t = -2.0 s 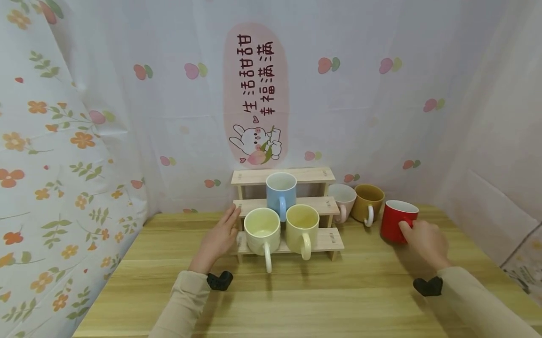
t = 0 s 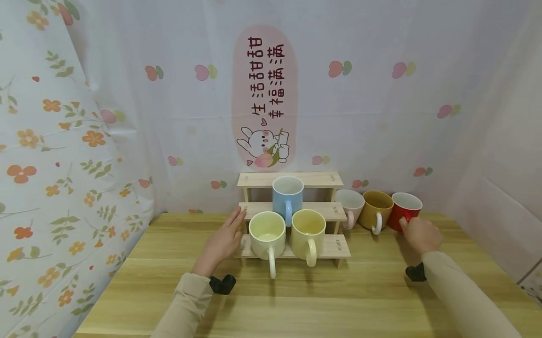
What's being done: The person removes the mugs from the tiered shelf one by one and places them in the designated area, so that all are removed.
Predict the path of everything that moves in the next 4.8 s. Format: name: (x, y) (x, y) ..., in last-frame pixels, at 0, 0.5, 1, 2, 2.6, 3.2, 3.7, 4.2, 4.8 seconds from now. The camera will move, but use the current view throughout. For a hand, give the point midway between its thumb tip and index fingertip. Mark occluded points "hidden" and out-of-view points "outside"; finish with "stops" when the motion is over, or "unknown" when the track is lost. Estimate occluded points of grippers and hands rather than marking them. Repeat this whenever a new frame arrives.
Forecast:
right hand: (412, 229) (414, 225) (398, 218) (370, 202) (336, 208) (303, 211) (291, 214) (294, 211) (295, 207)

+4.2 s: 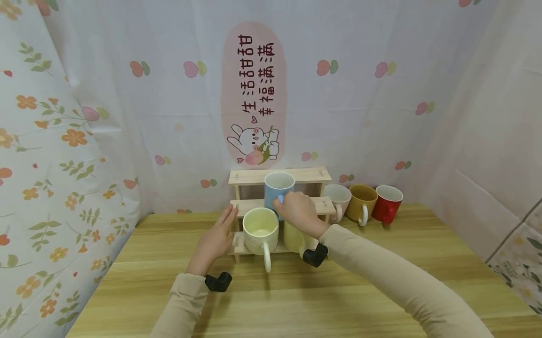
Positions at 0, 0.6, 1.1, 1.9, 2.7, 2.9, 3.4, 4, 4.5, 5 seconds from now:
light blue mug: (279, 192) (278, 190) (283, 184) (315, 182) (352, 192) (357, 200) (363, 216) (359, 230) (358, 228) (355, 225)
right hand: (287, 207) (288, 203) (296, 195) (329, 194) (369, 205) (374, 212) (378, 228) (373, 240) (369, 242) (365, 242)

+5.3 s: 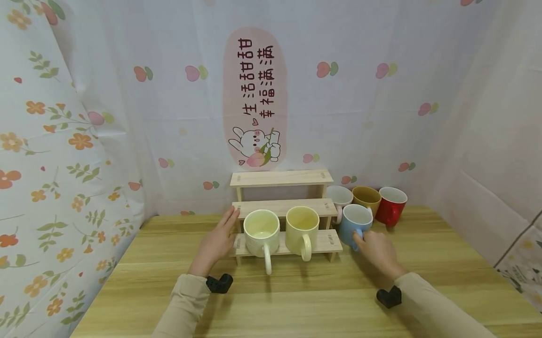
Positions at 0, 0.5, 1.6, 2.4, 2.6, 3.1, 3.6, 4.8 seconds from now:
right hand: (365, 242) (363, 241) (360, 241) (339, 245) (331, 244) (310, 249) (309, 247) (326, 246)

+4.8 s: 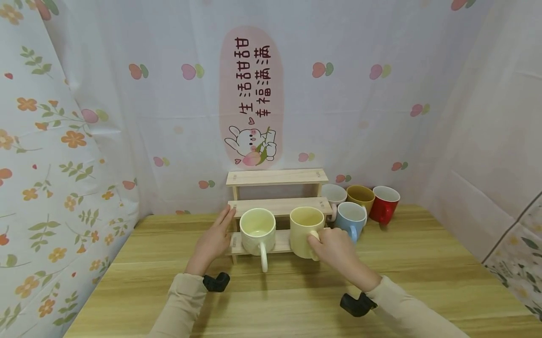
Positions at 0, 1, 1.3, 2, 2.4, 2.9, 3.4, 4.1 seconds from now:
yellow mug: (306, 232) (338, 232) (354, 233) (385, 240) (385, 239) (382, 232) (383, 227) (382, 222)
right hand: (321, 244) (355, 244) (373, 245) (403, 252) (401, 251) (395, 247) (392, 243) (388, 236)

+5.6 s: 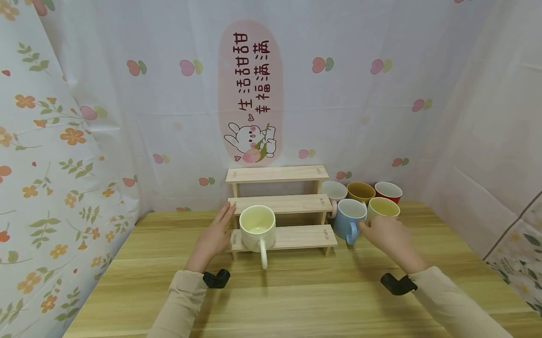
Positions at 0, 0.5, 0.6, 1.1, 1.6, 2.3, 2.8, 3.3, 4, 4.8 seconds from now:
pale cream mug: (257, 228) (257, 228) (257, 228) (257, 228) (257, 228) (256, 228) (257, 228) (263, 231) (293, 239) (350, 248)
right hand: (370, 232) (351, 235) (346, 235) (321, 246) (290, 257) (271, 257) (273, 251) (283, 253) (313, 264) (373, 276)

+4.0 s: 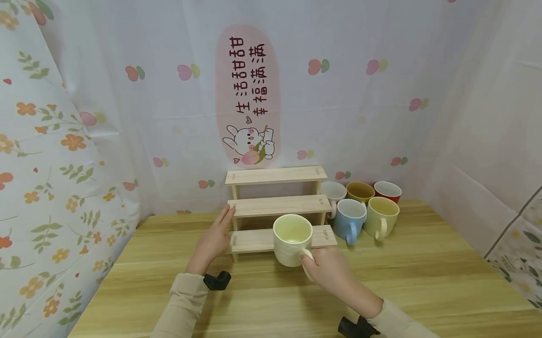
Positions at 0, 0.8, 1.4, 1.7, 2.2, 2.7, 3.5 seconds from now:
pale cream mug: (292, 239) (349, 248) (373, 253) (374, 252) (372, 246) (368, 241) (373, 238)
right hand: (312, 264) (372, 276) (395, 280) (393, 277) (389, 272) (382, 267) (387, 262)

